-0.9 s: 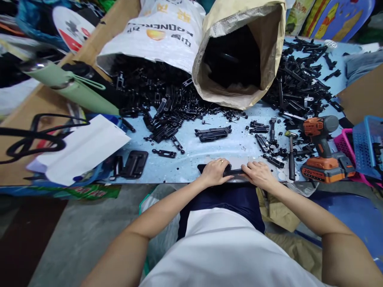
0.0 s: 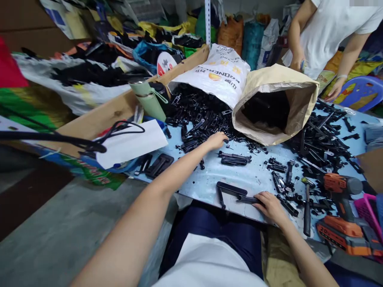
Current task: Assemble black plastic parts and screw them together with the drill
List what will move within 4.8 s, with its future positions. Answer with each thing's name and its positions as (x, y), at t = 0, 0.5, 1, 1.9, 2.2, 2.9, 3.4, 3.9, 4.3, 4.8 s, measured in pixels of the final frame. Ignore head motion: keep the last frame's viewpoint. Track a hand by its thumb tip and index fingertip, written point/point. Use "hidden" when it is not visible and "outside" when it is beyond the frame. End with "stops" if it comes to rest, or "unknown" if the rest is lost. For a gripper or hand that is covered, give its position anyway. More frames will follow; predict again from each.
black plastic handle piece: (232, 190) (232, 190) (231, 190) (231, 190) (231, 192) (235, 191) (245, 255) (233, 168) (229, 172) (229, 172)
long black plastic bar: (251, 200) (256, 204) (256, 204) (256, 204) (256, 204) (249, 203) (262, 265) (236, 167) (231, 167) (231, 167)
left hand: (221, 142)/(227, 141) (234, 153)/(238, 152) (215, 179)/(217, 181) (223, 199)/(219, 203) (225, 197)/(221, 199) (236, 197)/(236, 188) (228, 247)/(246, 240) (237, 178)/(239, 169) (211, 128)/(208, 125) (211, 134)/(211, 126)
right hand: (253, 204)/(253, 199) (266, 154)/(265, 153) (254, 191)/(251, 190) (218, 190)/(214, 179) (223, 186)/(216, 176) (247, 208)/(257, 206) (259, 224)/(237, 215) (267, 129)/(270, 123) (273, 125)/(274, 124) (265, 135)/(268, 134)

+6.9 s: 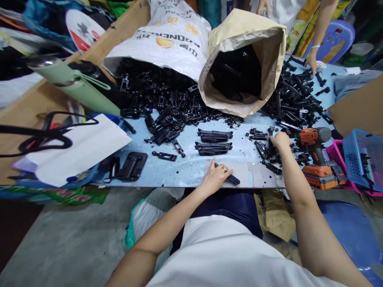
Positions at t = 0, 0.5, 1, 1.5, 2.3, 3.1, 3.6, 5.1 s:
black plastic handle piece: (229, 176) (221, 171) (215, 170) (213, 174) (224, 172) (223, 171) (226, 169) (211, 149)
long black plastic bar: (271, 140) (245, 166) (235, 178) (235, 176) (248, 177) (240, 176) (242, 175) (213, 144)
left hand: (223, 176)/(233, 173) (220, 173)/(224, 165) (227, 173)/(227, 166) (231, 184)/(225, 174) (228, 146)/(229, 143) (208, 172)/(210, 167) (231, 177)/(226, 167) (170, 133)/(174, 136)
right hand: (271, 134)/(275, 135) (245, 166)/(241, 165) (238, 181)/(241, 177) (235, 178)/(237, 174) (275, 143)/(274, 143) (235, 171)/(233, 169) (239, 179)/(248, 173) (236, 100)/(239, 96)

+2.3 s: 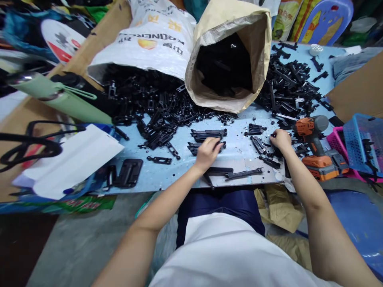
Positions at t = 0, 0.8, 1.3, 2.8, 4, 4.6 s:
black plastic handle piece: (219, 171) (218, 169) (223, 167) (206, 148) stops
long black plastic bar: (244, 174) (236, 173) (240, 171) (207, 143) stops
black plastic handle piece: hidden hidden hidden (227, 88) (215, 160) (216, 170)
black plastic slotted link: hidden hidden hidden (151, 135) (204, 162) (205, 174)
left hand: (221, 143)/(222, 140) (203, 172)/(205, 166) (227, 174)/(222, 164) (162, 136)/(168, 138) (210, 162)/(212, 151) (205, 170)/(199, 159)
right hand: (271, 136)/(271, 136) (231, 168)/(228, 167) (236, 176)/(245, 169) (228, 94)/(231, 90) (221, 162)/(214, 148) (253, 111)/(254, 105)

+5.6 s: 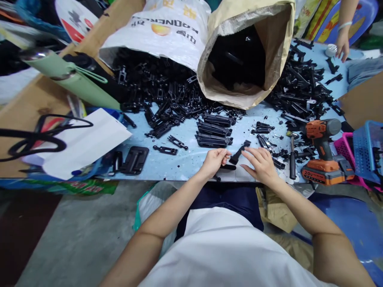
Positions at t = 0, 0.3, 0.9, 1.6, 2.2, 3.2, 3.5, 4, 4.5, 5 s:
black plastic handle piece: (226, 167) (225, 166) (218, 165) (216, 166) (222, 165) (222, 163) (223, 163) (226, 166) (228, 165) (234, 217)
long black plastic bar: (239, 153) (237, 147) (240, 171) (238, 171) (243, 171) (236, 169) (235, 169) (239, 169) (241, 168) (248, 216)
left hand: (230, 148)/(230, 155) (223, 164)/(228, 158) (234, 175)/(232, 162) (234, 176)/(230, 166) (233, 113)/(233, 112) (201, 158)/(204, 160) (203, 159)/(206, 162) (233, 175)/(230, 160) (231, 168)/(224, 164) (217, 230)/(237, 195)
right hand: (242, 163)/(241, 154) (239, 151)/(231, 146) (239, 174)/(243, 171) (239, 174)/(240, 170) (243, 172)/(244, 167) (240, 163)/(236, 163) (238, 167)/(232, 164) (238, 173)/(234, 163) (240, 173)/(250, 166) (225, 177)/(216, 165)

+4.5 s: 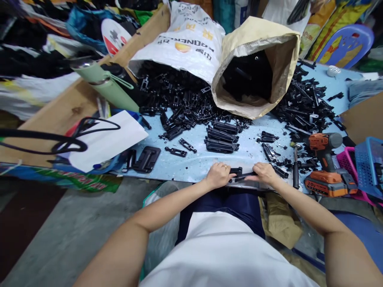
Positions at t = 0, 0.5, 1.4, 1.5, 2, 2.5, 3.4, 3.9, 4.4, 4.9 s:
black plastic handle piece: (232, 171) (239, 221) (221, 156) stops
long black plastic bar: (245, 175) (253, 219) (221, 151) stops
black plastic handle piece: hidden hidden (237, 99) (238, 108) (245, 163) (245, 170) (234, 174) (232, 170) (228, 170) (223, 175)
black plastic slotted link: hidden hidden (203, 106) (201, 110) (224, 164) (233, 162) (227, 175) (223, 180) stops
long black plastic bar: hidden hidden hidden hidden hidden hidden (295, 123) (248, 154) (249, 181) (246, 180)
left hand: (236, 174)/(229, 170) (226, 229)/(243, 199) (208, 118)/(207, 115) (207, 119)/(207, 114) (224, 166)/(228, 164) (233, 166)/(237, 157) (228, 175)/(238, 171) (227, 148)/(229, 146) (241, 172)/(238, 163) (241, 185)/(235, 175)
right hand: (244, 179)/(254, 173) (232, 181)/(222, 170) (238, 104)/(239, 102) (243, 118)/(244, 114) (246, 153)/(254, 145) (241, 164)/(233, 154) (288, 124)/(286, 125) (265, 154)/(265, 155) (250, 183)/(250, 180) (245, 183)/(247, 179)

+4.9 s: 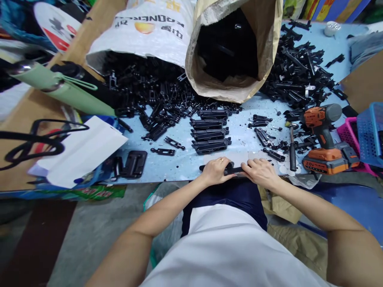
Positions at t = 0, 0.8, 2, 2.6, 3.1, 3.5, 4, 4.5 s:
black plastic handle piece: (217, 167) (223, 164) (222, 164) (223, 166) (220, 166) (227, 219) (205, 158) (204, 160)
long black plastic bar: (241, 169) (250, 171) (240, 169) (240, 170) (234, 171) (239, 223) (207, 151) (201, 154)
left hand: (236, 175)/(230, 165) (241, 108)/(243, 112) (216, 162)/(213, 155) (227, 159)/(221, 163) (224, 159)/(217, 165) (205, 211)/(226, 206) (225, 158)/(221, 142) (228, 128)/(216, 117)
right hand: (239, 172)/(242, 168) (266, 145)/(262, 145) (237, 166)/(235, 166) (237, 175)/(248, 168) (231, 179)/(241, 166) (245, 202)/(224, 199) (305, 133)/(321, 123) (302, 128)/(312, 126)

